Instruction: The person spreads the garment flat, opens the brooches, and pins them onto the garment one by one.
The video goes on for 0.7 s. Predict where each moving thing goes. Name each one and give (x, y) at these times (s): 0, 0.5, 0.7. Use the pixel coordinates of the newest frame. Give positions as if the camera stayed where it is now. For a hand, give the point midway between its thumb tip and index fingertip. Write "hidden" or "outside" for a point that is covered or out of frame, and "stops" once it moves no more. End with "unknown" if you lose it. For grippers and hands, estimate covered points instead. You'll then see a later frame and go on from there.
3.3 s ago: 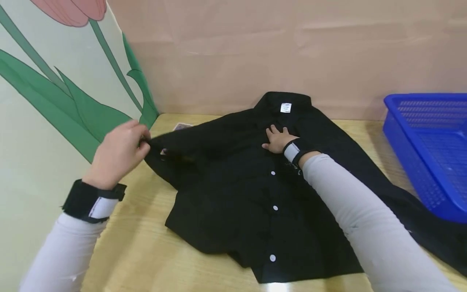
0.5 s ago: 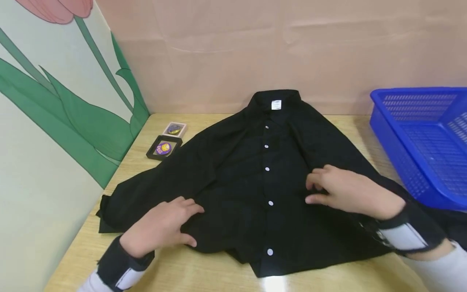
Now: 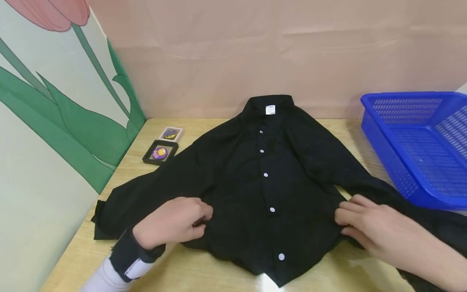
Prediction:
left hand: (211, 225) (245, 191) (255, 149)
right hand: (348, 231) (347, 203) (324, 157)

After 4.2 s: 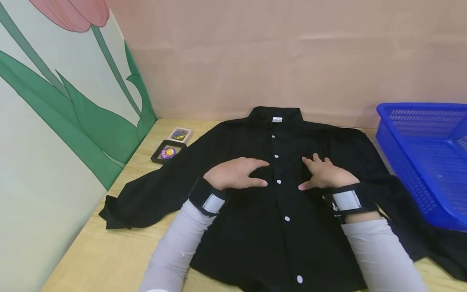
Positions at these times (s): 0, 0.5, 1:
left hand: (278, 174) (262, 161) (244, 148)

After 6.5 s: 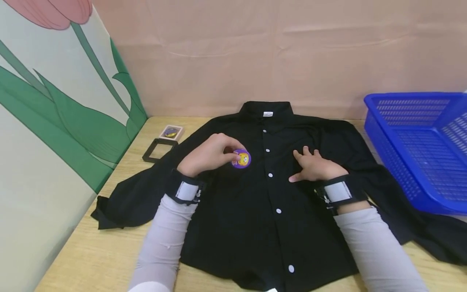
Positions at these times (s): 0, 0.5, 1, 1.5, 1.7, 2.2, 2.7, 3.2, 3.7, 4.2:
round purple cartoon brooch: (241, 159) (258, 159) (278, 157) (278, 158) (278, 158) (279, 148) (279, 135) (272, 137) (268, 138) (266, 135)
left hand: (255, 156) (272, 156) (293, 146) (294, 143) (293, 144) (289, 142) (288, 138) (284, 132) (280, 133) (278, 133)

